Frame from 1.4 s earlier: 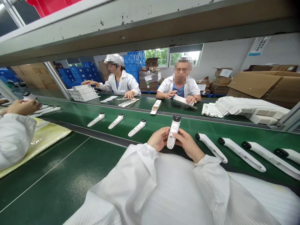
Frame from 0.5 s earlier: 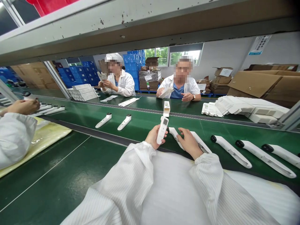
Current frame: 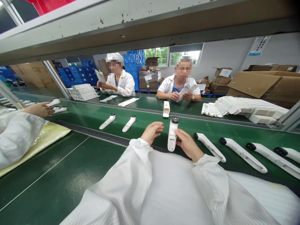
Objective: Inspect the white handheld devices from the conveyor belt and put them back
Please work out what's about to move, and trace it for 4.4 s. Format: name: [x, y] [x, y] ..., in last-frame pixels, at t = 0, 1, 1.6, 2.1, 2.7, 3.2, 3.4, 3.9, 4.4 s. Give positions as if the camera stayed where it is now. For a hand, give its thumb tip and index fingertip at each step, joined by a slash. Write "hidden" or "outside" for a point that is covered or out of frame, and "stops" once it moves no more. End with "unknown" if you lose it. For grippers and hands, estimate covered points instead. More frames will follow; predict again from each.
white handheld thermometer: [191, 141] [260, 157] stops
white handheld thermometer: [173, 134] [178, 137] [192, 140] [211, 144] stops
white handheld thermometer: [129, 124] [153, 129] [173, 132] [175, 136] [181, 137] [179, 133] [183, 136] [201, 148] [201, 148]
white handheld thermometer: [107, 121] [107, 121] [107, 121] [131, 123] [149, 125] [161, 129] [169, 131] [174, 137] [179, 135]
left hand: [161, 125]/[161, 124] [152, 128]/[154, 128] [171, 130]/[170, 127] [139, 129]/[136, 124] [147, 126]/[150, 125] [159, 123]/[167, 126] [168, 127]/[170, 127] [167, 128]/[171, 131] [171, 132]/[171, 133]
right hand: [175, 130]/[172, 132] [175, 133]/[174, 136] [172, 133]/[170, 128] [176, 131]/[174, 134] [176, 133]/[175, 135] [181, 135]/[179, 130] [174, 133]/[172, 130] [175, 131]/[171, 132] [176, 132]/[176, 135]

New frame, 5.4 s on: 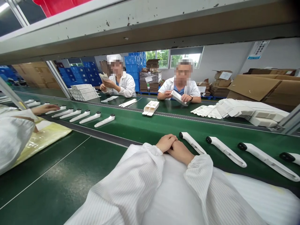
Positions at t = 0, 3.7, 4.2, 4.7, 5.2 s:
white handheld thermometer: [105, 121] [105, 121] [105, 121] [157, 129] [161, 131]
left hand: [175, 138]/[179, 141] [199, 165]/[199, 177] [218, 180]/[218, 187] [159, 134]/[155, 128] [159, 126]/[166, 128]

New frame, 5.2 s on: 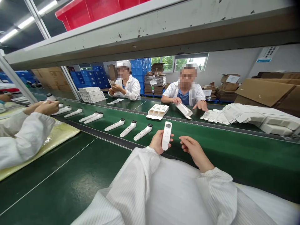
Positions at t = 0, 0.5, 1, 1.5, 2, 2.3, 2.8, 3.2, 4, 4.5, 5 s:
white handheld thermometer: [166, 136] [183, 138] [186, 143] [220, 151] [281, 165] stops
white handheld thermometer: [143, 132] [143, 132] [167, 135] [179, 137] [184, 139] [186, 142] [203, 148] [225, 155] stops
white handheld thermometer: [128, 129] [128, 129] [128, 129] [128, 129] [157, 131] [168, 136] [184, 137] [186, 143] [231, 155] [283, 168] [283, 168]
white handheld thermometer: [115, 125] [115, 125] [115, 125] [115, 125] [115, 125] [115, 125] [115, 125] [160, 131] [182, 140] [179, 140] [191, 147]
left hand: [164, 130]/[171, 132] [167, 133]/[167, 129] [165, 134]/[166, 130] [176, 134]/[176, 133] [156, 138]/[156, 131] [166, 131]/[170, 132] [170, 133]/[172, 131] [157, 135]/[157, 130] [169, 132]/[171, 132] stops
right hand: [180, 138]/[179, 139] [181, 137]/[179, 136] [184, 134]/[181, 139] [183, 138]/[181, 135] [183, 136]/[180, 139] [184, 141]/[184, 141] [180, 137]/[177, 136] [180, 138]/[178, 141] [180, 137]/[176, 137] [180, 144]/[179, 140] [165, 157]/[163, 159]

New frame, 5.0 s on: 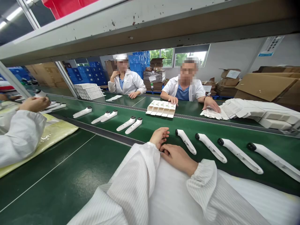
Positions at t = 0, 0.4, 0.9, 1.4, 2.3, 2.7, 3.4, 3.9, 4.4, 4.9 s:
white handheld thermometer: [134, 126] [136, 128] [160, 128] [173, 132] [183, 137] [184, 132] outside stops
white handheld thermometer: [126, 124] [126, 124] [126, 124] [126, 124] [162, 129] [175, 131] [182, 138] [213, 147] stops
white handheld thermometer: [109, 116] [109, 116] [109, 116] [109, 116] [109, 116] [109, 116] [109, 116] [109, 116] [153, 123] [172, 131]
left hand: [167, 129]/[169, 129] [151, 127]/[150, 123] [158, 126]/[162, 126] [170, 125]/[176, 129] [160, 129]/[163, 127] [173, 127]/[175, 130] [167, 128]/[167, 127] [163, 128]/[165, 127] [154, 131]/[151, 126] [172, 135]/[174, 129]
right hand: [163, 153]/[161, 155] [164, 152]/[162, 154] [166, 145]/[164, 148] [181, 131]/[178, 131] [181, 132]/[179, 135] [180, 134]/[180, 129] [177, 136]/[176, 138] [174, 141]/[169, 140] [170, 146]/[165, 147] [178, 134]/[175, 136]

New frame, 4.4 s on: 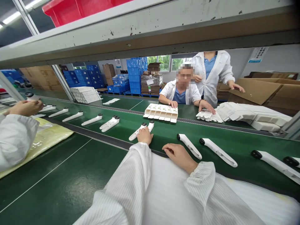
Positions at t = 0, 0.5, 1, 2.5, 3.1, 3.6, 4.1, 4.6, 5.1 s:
white handheld thermometer: [150, 127] [166, 135] [169, 137] [267, 164] stops
white handheld thermometer: [136, 133] [136, 133] [136, 133] [176, 138] [177, 141] [179, 142] [182, 138] [224, 155] [224, 155]
white handheld thermometer: [111, 124] [111, 124] [111, 124] [111, 124] [146, 129] [155, 131] [169, 136] [175, 140] [179, 138]
white handheld thermometer: [107, 122] [107, 122] [107, 122] [107, 122] [107, 122] [107, 122] [107, 122] [160, 130] [168, 136]
left hand: [151, 134]/[148, 129] [168, 138]/[171, 132] [168, 130]/[174, 134] [171, 133]/[172, 132] [143, 135]/[143, 132] [154, 135]/[154, 129] [169, 131]/[172, 133] [158, 139]/[158, 131] [166, 131]/[172, 134]
right hand: [166, 149]/[162, 151] [174, 138]/[172, 139] [176, 135]/[175, 136] [174, 137]/[172, 136] [177, 135]/[174, 139] [178, 135]/[176, 139] [179, 138]/[177, 134] [175, 136]/[172, 138] [179, 139]/[179, 136]

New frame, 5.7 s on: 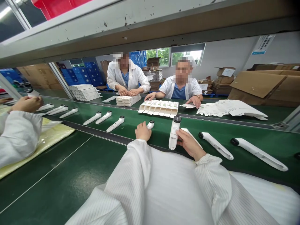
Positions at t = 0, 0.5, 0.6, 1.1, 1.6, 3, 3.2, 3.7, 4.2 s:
white handheld thermometer: [174, 133] [177, 134] [177, 136] [195, 141] [223, 148] stops
white handheld thermometer: [150, 126] [161, 131] [164, 132] [172, 133] [172, 135] [199, 143] stops
white handheld thermometer: [115, 124] [115, 124] [115, 124] [115, 124] [115, 124] [162, 131] [165, 131] [172, 132] [172, 134]
white handheld thermometer: [104, 117] [104, 117] [104, 117] [104, 117] [104, 117] [104, 117] [104, 117] [104, 117] [147, 125]
left hand: [151, 130]/[150, 125] [159, 126]/[165, 127] [163, 125]/[169, 128] [166, 127]/[167, 126] [163, 127]/[164, 126] [161, 123]/[170, 126] [164, 123]/[171, 127] [158, 127]/[158, 125] [150, 131]/[146, 127]
right hand: [176, 131]/[172, 132] [176, 135]/[175, 135] [178, 135]/[177, 132] [175, 131]/[171, 130] [173, 137]/[172, 135] [173, 133]/[171, 133] stops

